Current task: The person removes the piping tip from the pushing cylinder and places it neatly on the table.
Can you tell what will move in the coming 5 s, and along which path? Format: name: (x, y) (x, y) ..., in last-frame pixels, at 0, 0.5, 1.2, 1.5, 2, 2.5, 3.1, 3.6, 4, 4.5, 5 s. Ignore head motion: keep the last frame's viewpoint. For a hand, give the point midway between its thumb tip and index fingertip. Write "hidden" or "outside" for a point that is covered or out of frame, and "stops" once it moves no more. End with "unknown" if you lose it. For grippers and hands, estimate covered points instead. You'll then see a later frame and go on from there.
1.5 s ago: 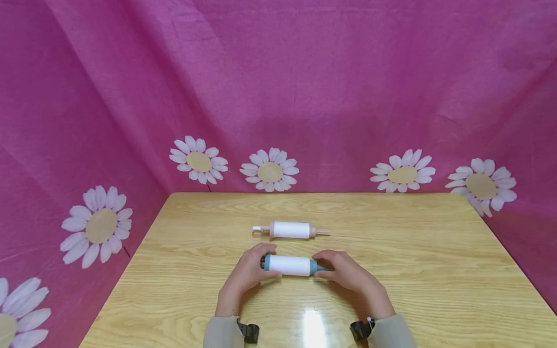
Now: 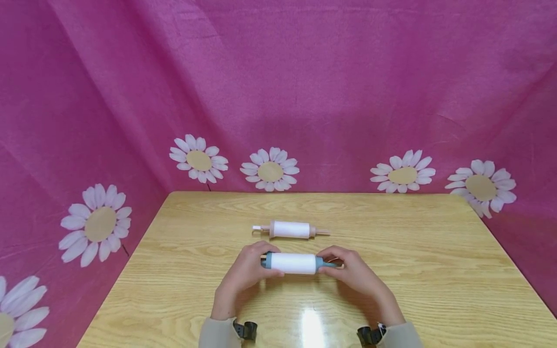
white pushing cylinder with blue end: (292, 263) (298, 261) (304, 262) stops
blue screw-on ring cap: (319, 263) (328, 261) (335, 261) stops
long blue piping tip: (331, 265) (341, 263) (349, 263) (347, 263) (347, 263) (348, 261) (351, 262) stops
right hand: (319, 260) (328, 257) (333, 257) (332, 259) (333, 259) stops

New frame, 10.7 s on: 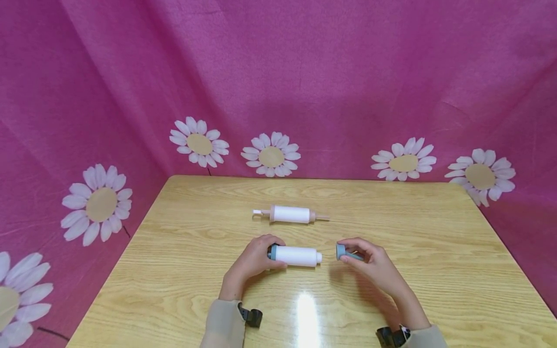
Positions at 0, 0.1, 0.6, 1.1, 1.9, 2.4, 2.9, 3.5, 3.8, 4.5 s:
blue screw-on ring cap: (340, 250) (341, 250) (340, 251) (340, 249) (326, 247) (321, 249) (320, 249) stops
long blue piping tip: (353, 256) (353, 256) (354, 257) (353, 254) (339, 253) (333, 254) (333, 254) (329, 251) stops
left hand: (290, 252) (290, 252) (291, 247) (295, 240) (315, 244) (320, 247) (320, 248) (315, 245) stops
right hand: (341, 245) (341, 245) (341, 246) (339, 244) (327, 243) (323, 245) (322, 244) (330, 246) stops

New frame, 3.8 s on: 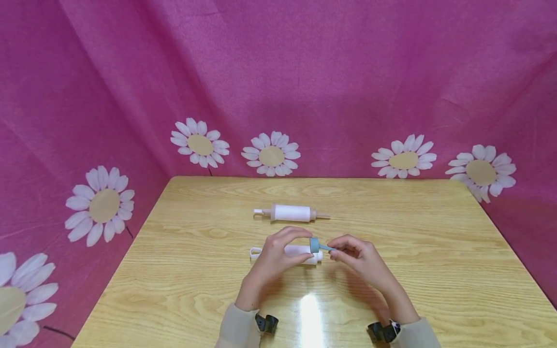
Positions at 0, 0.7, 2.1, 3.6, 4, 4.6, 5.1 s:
blue screw-on ring cap: (315, 245) (316, 248) (317, 248) (322, 246) (330, 245) (350, 248) (368, 249)
long blue piping tip: (326, 247) (326, 248) (310, 248) (311, 247) (315, 247) (326, 250) (335, 250)
left hand: (315, 243) (316, 246) (315, 245) (313, 244) (314, 245) (325, 248) (334, 249)
right hand: (332, 246) (333, 243) (326, 244) (324, 242) (332, 242) (351, 243) (368, 245)

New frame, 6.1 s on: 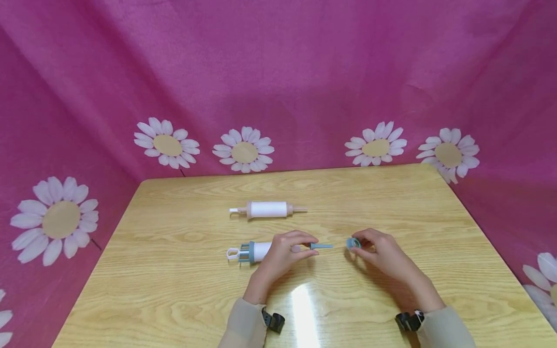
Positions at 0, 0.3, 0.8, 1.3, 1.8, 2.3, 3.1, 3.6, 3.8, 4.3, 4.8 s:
left hand: (320, 245) (321, 245) (326, 244) (331, 247) (328, 250) (326, 250) (325, 250) (327, 245) (328, 239) (316, 226) (270, 214)
right hand: (351, 242) (350, 243) (350, 246) (351, 246) (351, 246) (350, 246) (349, 242) (350, 235) (351, 233) (347, 228) (329, 219)

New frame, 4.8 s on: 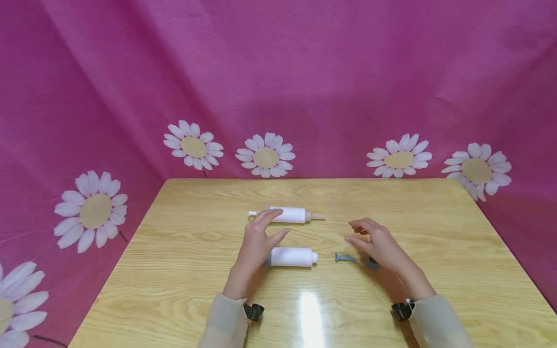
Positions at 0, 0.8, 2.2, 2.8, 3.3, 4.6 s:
white pushing cylinder with pink ends and tip: (288, 215) (288, 215) (288, 215) (289, 216) (294, 231) (304, 259)
left hand: (289, 218) (277, 208) (284, 214) (283, 216) (286, 230) (296, 257)
right hand: (348, 228) (318, 211) (310, 215) (314, 214) (321, 228) (332, 255)

